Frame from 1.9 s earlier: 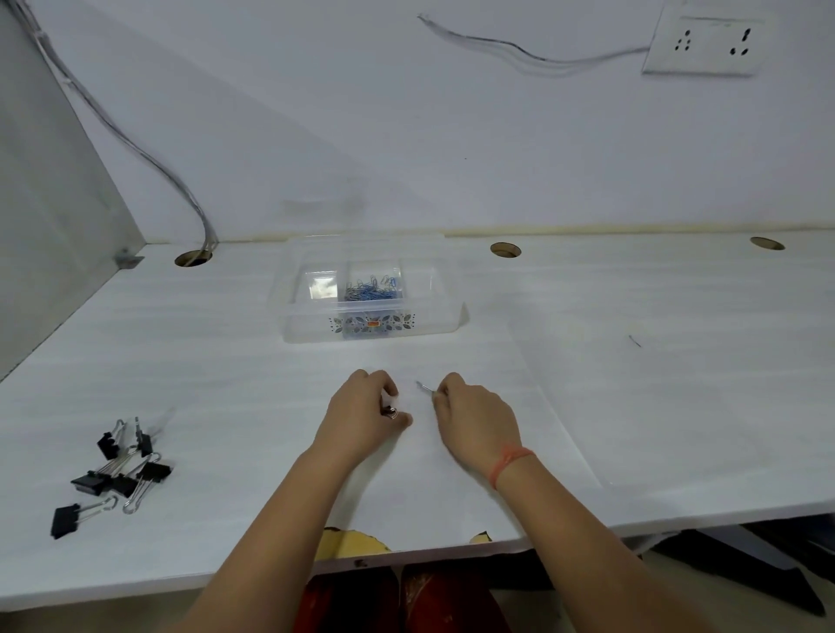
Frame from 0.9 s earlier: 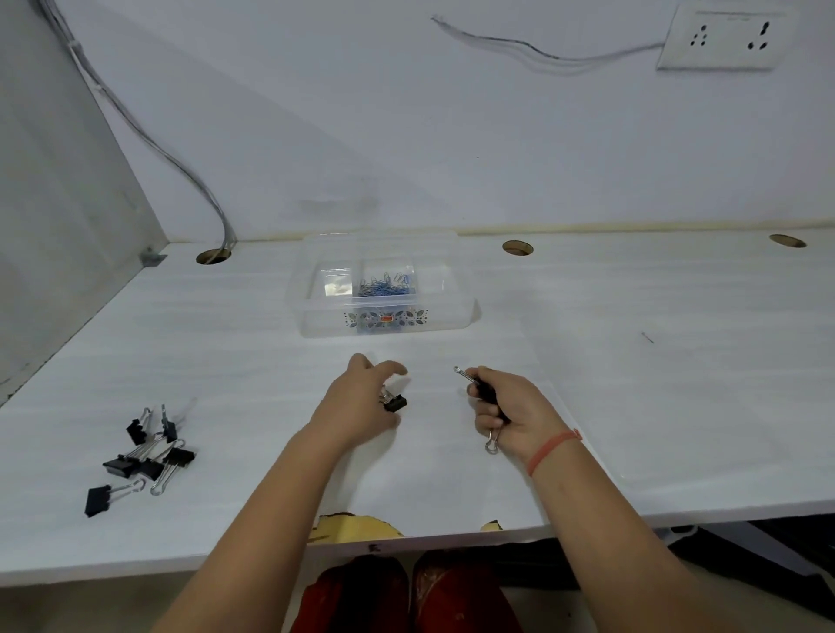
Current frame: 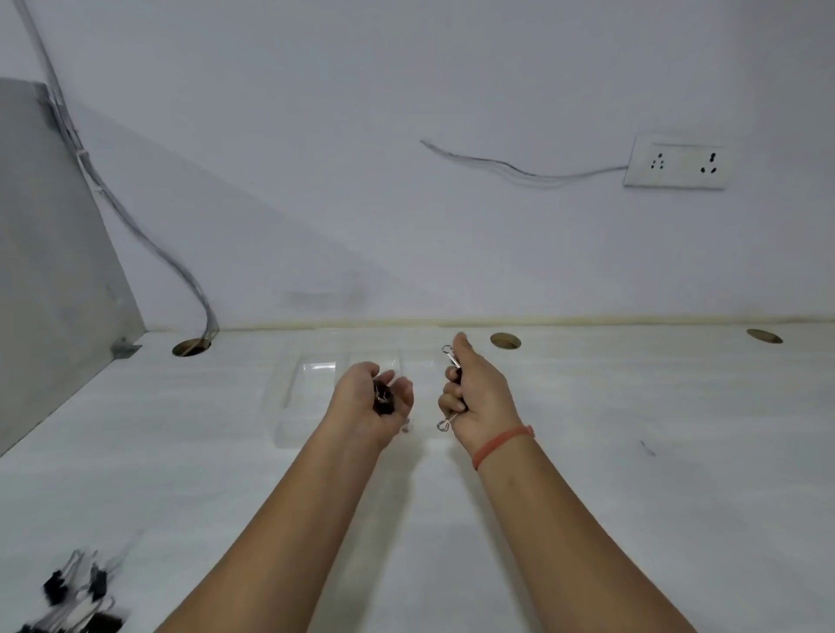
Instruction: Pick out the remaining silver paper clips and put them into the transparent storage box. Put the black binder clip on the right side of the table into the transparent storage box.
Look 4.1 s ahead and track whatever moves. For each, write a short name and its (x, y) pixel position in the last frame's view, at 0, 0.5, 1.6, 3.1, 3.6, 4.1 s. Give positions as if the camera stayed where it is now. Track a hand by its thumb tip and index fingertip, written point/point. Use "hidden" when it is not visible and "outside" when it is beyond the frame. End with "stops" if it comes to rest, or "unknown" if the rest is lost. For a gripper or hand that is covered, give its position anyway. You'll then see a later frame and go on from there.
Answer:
black binder clips: (382, 398) (418, 375) hidden hidden hidden hidden
black binder clips: (457, 389) (431, 382) hidden hidden hidden hidden
bunch of black binder clips: (78, 594) hidden (121, 567) (333, 565) (329, 563) (353, 560)
black binder clips: hidden hidden hidden (397, 567) (403, 560) (443, 574)
left hand: (380, 370)/(394, 375) (385, 303)/(411, 339) (82, 618)/(86, 568) (288, 597)/(311, 553) (294, 564)/(307, 544) (350, 556)/(331, 553)
right hand: (453, 337)/(446, 359) (421, 311)/(414, 340) (163, 621)/(175, 577) (392, 598)/(374, 556) (397, 558)/(402, 522) (418, 521)/(421, 544)

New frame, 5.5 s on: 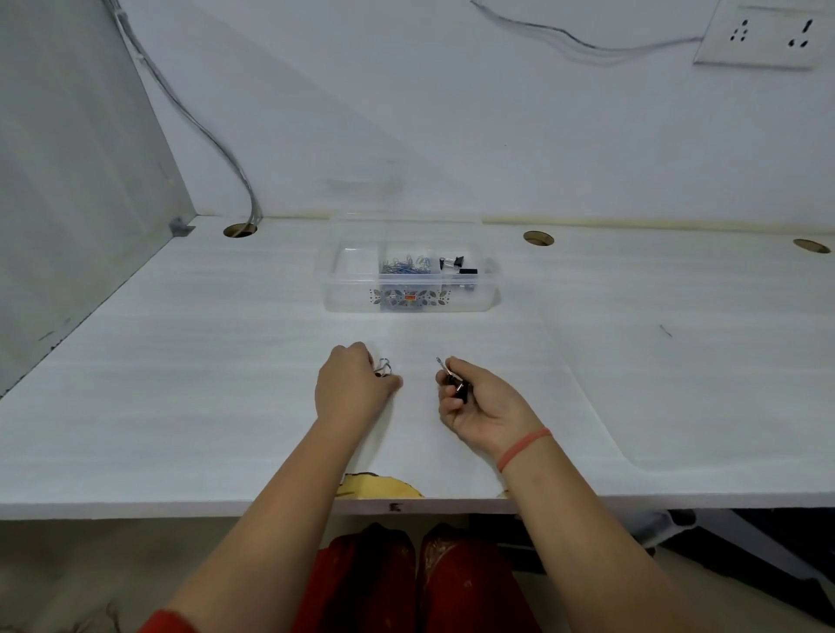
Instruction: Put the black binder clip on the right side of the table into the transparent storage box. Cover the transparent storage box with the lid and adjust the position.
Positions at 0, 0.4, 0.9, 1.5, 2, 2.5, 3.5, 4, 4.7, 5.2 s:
bunch of black binder clips: (382, 369) (375, 383) (405, 308) (467, 258) stops
black binder clips: (458, 386) (458, 391) (494, 303) (473, 264) hidden hidden hidden hidden hidden hidden
transparent plastic lid: (675, 386) (675, 386) (675, 386) (675, 386) (675, 386) (675, 386) (494, 362) (421, 299) (414, 287) (440, 343)
transparent storage box: (410, 273) (410, 273) (410, 273) (410, 273) (410, 273) (410, 273) (410, 273) (410, 273) (410, 273) (444, 369)
left hand: (394, 370)/(370, 368) (382, 366)/(401, 368) (404, 282)/(419, 288) (457, 221)/(466, 236) (492, 276)/(504, 278) (537, 387)/(550, 388) (426, 357)/(406, 355) (334, 327)/(319, 298) (311, 292)/(311, 287) (311, 349)/(322, 371)
right hand: (442, 362)/(443, 369) (458, 355)/(441, 364) (483, 284)/(482, 277) (482, 214)/(476, 232) (546, 291)/(544, 291) (613, 467)/(627, 398) (693, 280)/(656, 294) (528, 313)/(528, 299) (512, 279)/(511, 272) (550, 359)/(547, 353)

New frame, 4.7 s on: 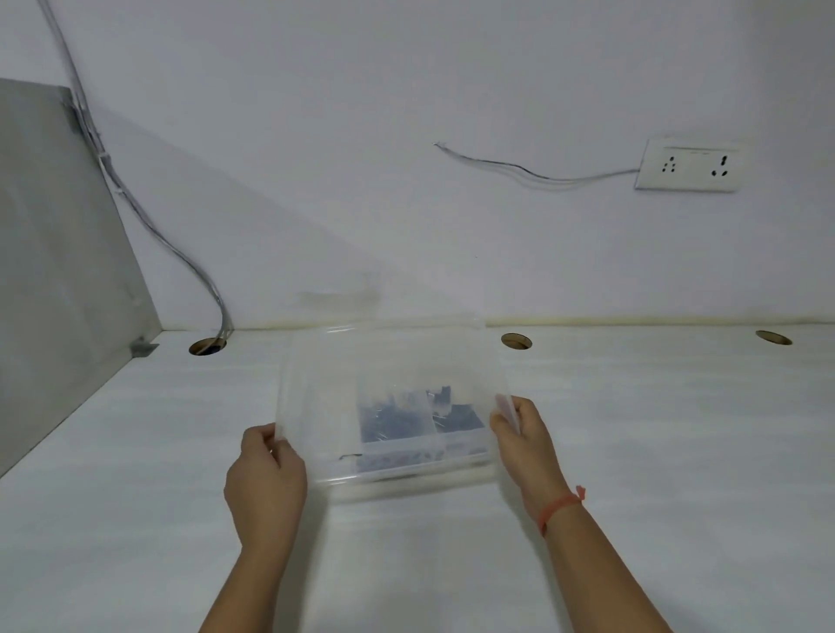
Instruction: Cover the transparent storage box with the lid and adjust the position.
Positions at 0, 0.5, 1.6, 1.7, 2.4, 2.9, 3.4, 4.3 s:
transparent plastic lid: (391, 405) (422, 472) (417, 481) (421, 483) (424, 479) (415, 418) (404, 368) (404, 362)
transparent storage box: (394, 420) (429, 533) (424, 518) (426, 519) (435, 534) (418, 452) (406, 384) (406, 376)
left hand: (273, 441)/(274, 431) (267, 528)/(280, 555) (311, 414)/(299, 438) (311, 417)/(301, 441) outside/(307, 499) (355, 528)/(312, 429) (351, 434)/(327, 383) (354, 425)/(331, 381)
right hand: (496, 411)/(494, 402) (549, 517)/(544, 504) (520, 414)/(515, 435) (520, 413)/(517, 430) (540, 608)/(557, 489) (481, 510)/(508, 433) (453, 417)/(471, 385) (455, 407)/(460, 377)

